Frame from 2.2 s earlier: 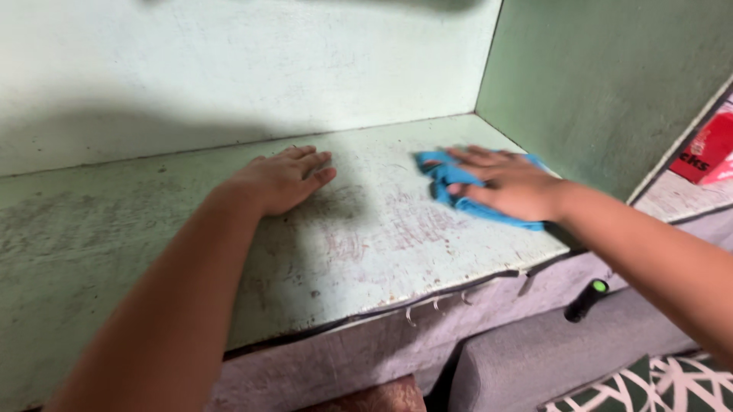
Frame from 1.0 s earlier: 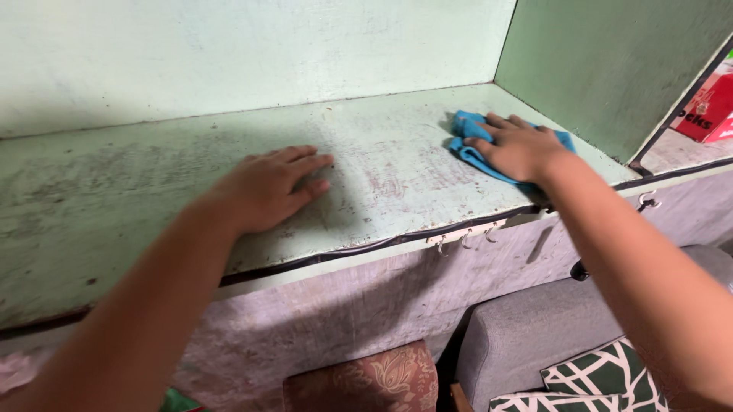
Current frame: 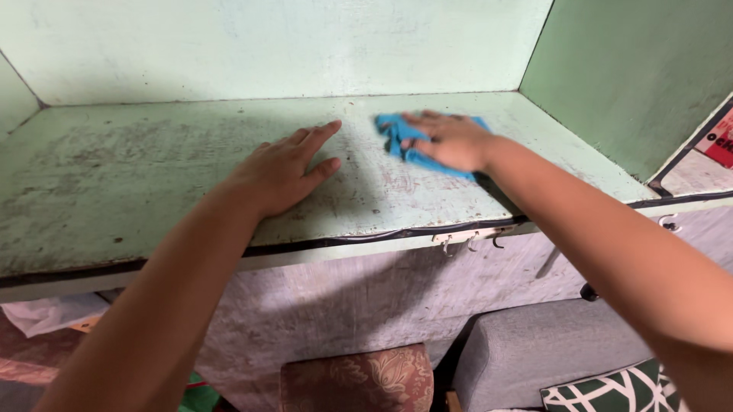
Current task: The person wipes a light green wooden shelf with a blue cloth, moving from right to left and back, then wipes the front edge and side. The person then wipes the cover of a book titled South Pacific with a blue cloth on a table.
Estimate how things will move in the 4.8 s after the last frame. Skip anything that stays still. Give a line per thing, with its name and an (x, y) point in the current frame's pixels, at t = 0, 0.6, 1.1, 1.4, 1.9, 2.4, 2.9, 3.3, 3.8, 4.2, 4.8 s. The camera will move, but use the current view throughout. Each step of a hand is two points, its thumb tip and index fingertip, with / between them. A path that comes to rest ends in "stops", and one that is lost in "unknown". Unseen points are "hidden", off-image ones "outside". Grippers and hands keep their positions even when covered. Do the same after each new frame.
blue cloth: (426, 142) (377, 135) (397, 152) (334, 194) (266, 220) (121, 281) (154, 200) (195, 203) (478, 172) (524, 163) (531, 131)
left hand: (338, 164)/(335, 124) (337, 147)/(337, 103) (274, 151)/(281, 129) (265, 148)/(277, 135) (178, 164)/(207, 146) (78, 157)/(138, 160) (94, 189)/(121, 188) (137, 150)/(146, 156) (335, 191)/(379, 149) (366, 192)/(376, 152) (337, 173)/(332, 139)
right hand: (405, 146)/(396, 123) (345, 136)/(346, 115) (362, 153)/(362, 126) (295, 211)/(280, 169) (239, 235)/(220, 206) (141, 280)/(74, 259) (170, 120)/(145, 134) (231, 194)/(210, 125) (501, 118)/(474, 114) (461, 176)/(468, 146) (495, 129)/(499, 104)

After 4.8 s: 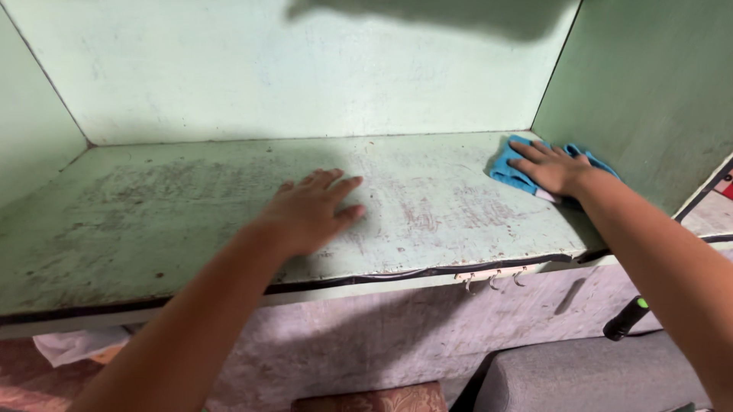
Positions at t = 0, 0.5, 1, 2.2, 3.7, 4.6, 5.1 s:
blue cloth: (544, 168) (566, 197) (559, 189) (508, 151) (346, 212) (300, 218) (242, 195)
left hand: (361, 210)/(356, 176) (353, 208)/(347, 180) (349, 208)/(344, 182) (342, 189)/(334, 172) (183, 206)/(181, 173) (80, 214)/(106, 185) outside
right hand: (509, 166)/(512, 142) (527, 202)/(507, 170) (527, 194)/(518, 156) (474, 152)/(479, 127) (326, 231)/(304, 203) (272, 234)/(255, 209) (219, 213)/(202, 185)

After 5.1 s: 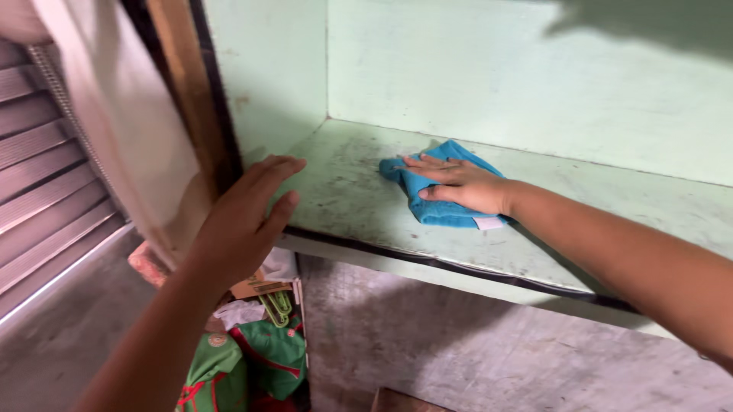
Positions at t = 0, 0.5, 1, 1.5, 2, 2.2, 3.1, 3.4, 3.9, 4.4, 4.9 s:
blue cloth: (447, 185) (400, 148) (343, 171) (387, 190) (326, 211) (322, 212) (391, 222) (458, 238) (585, 268) (658, 279) outside
left hand: (294, 198)/(299, 163) (238, 215)/(260, 174) (232, 225)/(255, 178) (236, 212)/(249, 175) (226, 198)/(242, 178) (225, 210)/(237, 189) (331, 249)/(325, 201) (391, 257)/(395, 216) (498, 280)/(520, 238) (582, 300)/(611, 254) (727, 328)/outside
right hand: (428, 196)/(409, 168) (372, 148)/(378, 127) (306, 183)/(300, 154) (373, 200)/(363, 165) (278, 256)/(248, 195) (271, 226)/(257, 184) (345, 240)/(340, 205) (412, 256)/(409, 221) (538, 278)/(537, 247) (639, 310)/(641, 269) outside

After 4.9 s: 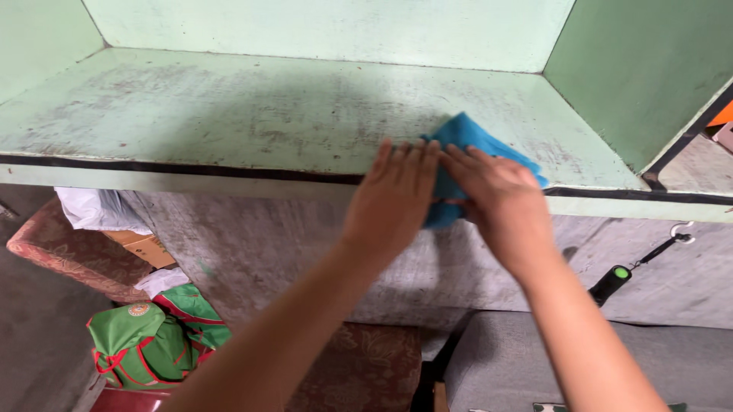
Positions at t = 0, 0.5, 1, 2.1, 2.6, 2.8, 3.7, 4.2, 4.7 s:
blue cloth: (470, 162) (500, 176) (439, 247) (492, 220) (504, 223) (566, 224) (464, 240) (358, 210) (344, 210)
left hand: (428, 189)/(429, 141) (468, 209)/(475, 159) (427, 272)/(432, 240) (421, 247)/(445, 201) (416, 250)/(442, 204) (417, 253)/(443, 206) (403, 271)/(430, 218) (310, 267)/(310, 220) (277, 262)/(287, 225)
right hand: (457, 204)/(447, 151) (495, 213)/(487, 171) (447, 270)/(443, 243) (474, 246)/(495, 202) (487, 244)/(483, 201) (543, 242)/(554, 198) (454, 259)/(474, 216) (372, 245)/(356, 208) (337, 241)/(324, 199)

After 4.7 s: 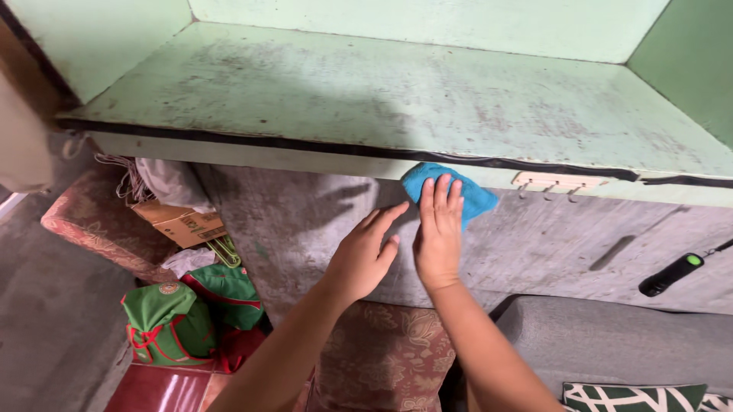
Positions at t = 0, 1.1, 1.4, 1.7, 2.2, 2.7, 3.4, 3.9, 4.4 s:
blue cloth: (447, 192) (295, 174) (229, 166) (189, 163) (254, 165) (412, 179) (444, 250) (357, 282) (177, 176)
left hand: (395, 240)/(404, 205) (238, 194)/(215, 153) (182, 194)/(142, 152) (144, 189)/(98, 155) (219, 203)/(177, 151) (373, 230)/(361, 171) (417, 224)/(415, 186) (355, 224)/(351, 220) (173, 167)/(132, 146)
right hand: (433, 222)/(430, 181) (275, 196)/(244, 163) (207, 190)/(167, 161) (164, 190)/(119, 155) (236, 192)/(207, 165) (391, 203)/(368, 181) (459, 238)/(441, 209) (362, 286)/(367, 236) (210, 188)/(196, 164)

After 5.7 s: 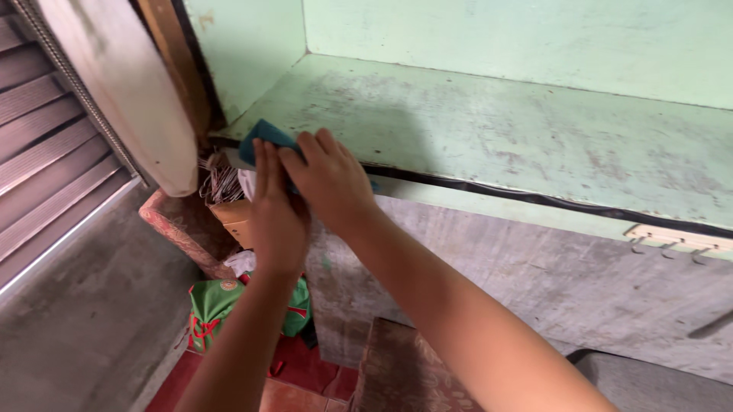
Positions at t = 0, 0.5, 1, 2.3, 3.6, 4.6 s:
blue cloth: (277, 152) (393, 175) (517, 192) (723, 233) outside outside
left hand: (293, 185)/(268, 143) (405, 230)/(386, 172) (509, 252)/(511, 194) (682, 265)/(674, 252) (697, 227)/(709, 180) (722, 230)/(731, 174)
right hand: (295, 173)/(286, 153) (416, 198)/(408, 180) (550, 217)/(549, 205) outside outside outside

